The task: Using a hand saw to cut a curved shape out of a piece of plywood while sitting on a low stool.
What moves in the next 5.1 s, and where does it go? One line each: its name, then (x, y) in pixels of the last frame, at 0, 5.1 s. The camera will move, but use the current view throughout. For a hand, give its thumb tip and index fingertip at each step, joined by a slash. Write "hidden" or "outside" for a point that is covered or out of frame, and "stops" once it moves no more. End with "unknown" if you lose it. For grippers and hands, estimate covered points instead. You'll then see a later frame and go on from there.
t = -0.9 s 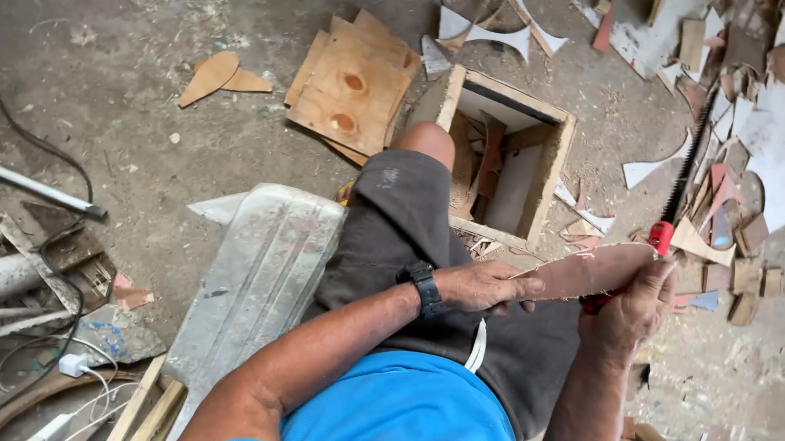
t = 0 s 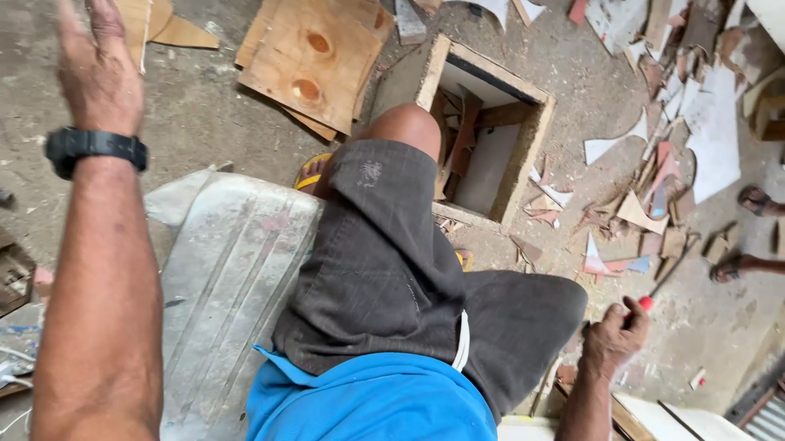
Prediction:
hand saw with red and black handle: (648, 300) (628, 396)
plywood sheet with two knots and traced outlines: (312, 59) outside
right hand: (618, 309)/(623, 300) (592, 383)/(598, 378)

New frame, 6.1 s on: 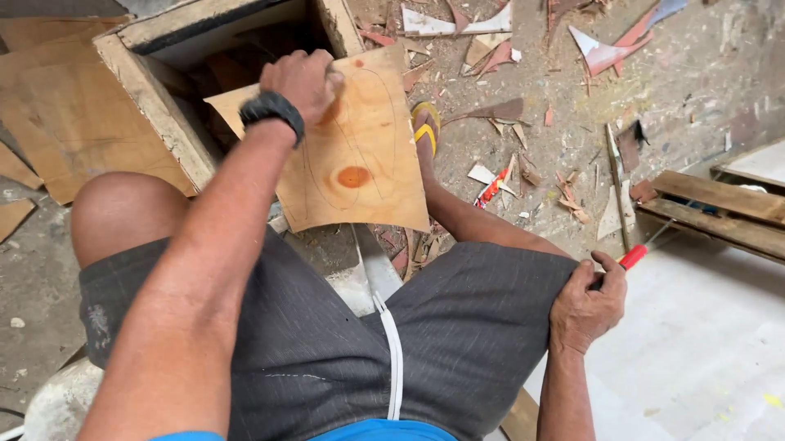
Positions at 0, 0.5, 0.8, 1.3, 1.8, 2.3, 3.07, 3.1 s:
hand saw with red and black handle: (639, 251) (595, 229) (460, 178) (438, 178) (451, 189) (451, 186) (460, 180) (459, 180)
plywood sheet with two knots and traced outlines: (337, 141) (341, 175) (343, 172) (340, 172) (339, 172) (349, 171) (349, 154) (349, 154)
left hand: (337, 75)/(328, 82) (362, 96)/(347, 108) (371, 93)/(352, 104) (340, 70)/(325, 88) (255, 52)/(247, 57) (269, 92)/(272, 110) (253, 74)/(242, 78) (252, 67)/(240, 72)
right hand: (591, 267)/(595, 256) (561, 264)/(600, 235) (454, 225)/(476, 187) (436, 221)/(453, 185) (446, 228)/(465, 195) (447, 227)/(464, 194) (454, 222)/(474, 189) (454, 222)/(474, 189)

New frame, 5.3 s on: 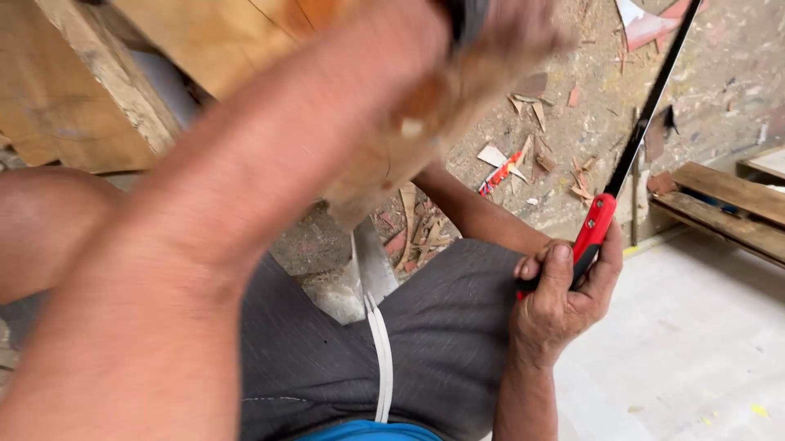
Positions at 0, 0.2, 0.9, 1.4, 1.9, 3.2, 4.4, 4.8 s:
hand saw with red and black handle: (606, 201) (575, 202) (513, 182) (442, 167) (431, 167) (419, 174) stops
plywood sheet with two knots and traced outlines: hidden (341, 83) (339, 107) (342, 134) (336, 144) (348, 154) stops
right hand: (562, 246)/(606, 220) (541, 245)/(580, 220) (495, 225)/(525, 194) (435, 216)/(459, 179) (428, 218)/(451, 176) (416, 223)/(438, 178) (417, 221)/(436, 179) (413, 217)/(432, 175)

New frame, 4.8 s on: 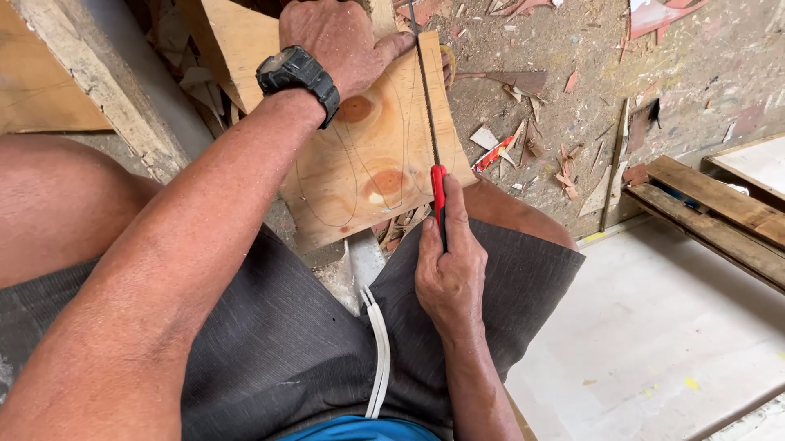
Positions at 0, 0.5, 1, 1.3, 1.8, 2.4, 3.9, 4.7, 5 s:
hand saw with red and black handle: (438, 170) (438, 166) (425, 100) (421, 98) (416, 84) (435, 136) (420, 111) (412, 63) (417, 63)
left hand: (412, 34)/(352, 40) (410, 36)/(345, 56) (411, 35)/(344, 64) (411, 35)/(349, 68) (410, 36)/(353, 62) (407, 38)/(342, 68) (402, 53)/(339, 82) (399, 57)/(348, 69) (400, 61)/(346, 75)
right hand: (429, 223)/(454, 178) (431, 219)/(452, 169) (422, 157)/(440, 102) (419, 144)/(437, 93) (418, 133)/(433, 77) (435, 190)/(454, 139) (419, 162)/(433, 106) (415, 121)/(418, 65) (415, 117)/(423, 62)

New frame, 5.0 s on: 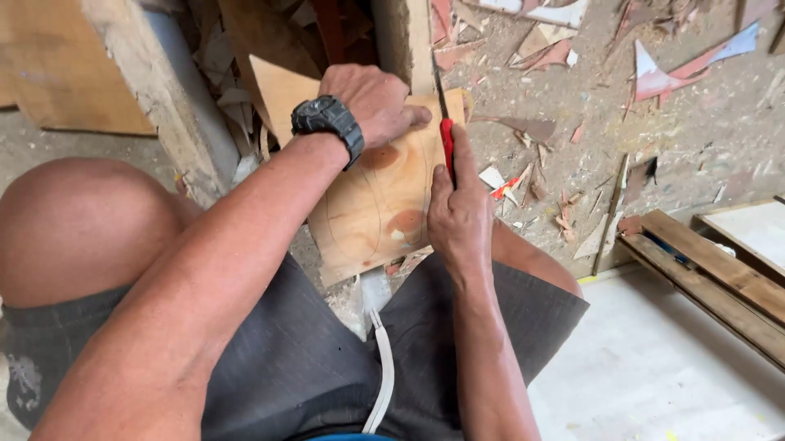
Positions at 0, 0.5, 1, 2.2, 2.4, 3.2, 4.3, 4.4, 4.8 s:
hand saw with red and black handle: (446, 124) (454, 210) (441, 172) (445, 181) (444, 184) (448, 204) (459, 189) (473, 219) (456, 168)
right hand: (440, 171)/(451, 123) (449, 263)/(469, 213) (434, 214)/(447, 164) (435, 228)/(453, 183) (438, 240)/(458, 193) (445, 260)/(467, 215) (459, 242)/(474, 193) (471, 270)/(486, 224) (458, 222)/(473, 177)

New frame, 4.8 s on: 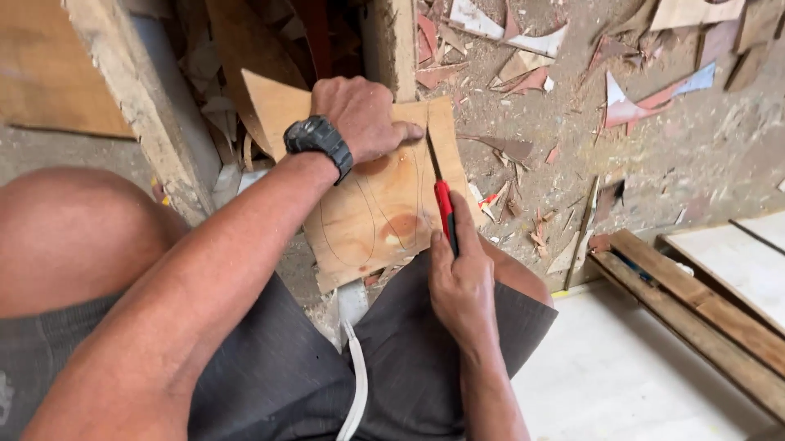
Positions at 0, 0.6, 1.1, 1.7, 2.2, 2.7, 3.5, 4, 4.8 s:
hand saw with red and black handle: (440, 186) (437, 181) (434, 191) (431, 181) (430, 182) (433, 193) (424, 188) (428, 197) (435, 221)
left hand: (427, 130)/(371, 132) (426, 132)/(371, 132) (424, 134)/(367, 133) (424, 132)/(369, 127) (426, 149)/(368, 131) stops
right hand: (440, 238)/(456, 195) (433, 233)/(445, 186) (428, 235)/(444, 190) (427, 226)/(441, 181) (429, 230)/(447, 186) (432, 244)/(449, 200) (421, 226)/(433, 180) (427, 247)/(434, 203) (433, 274)/(447, 226)

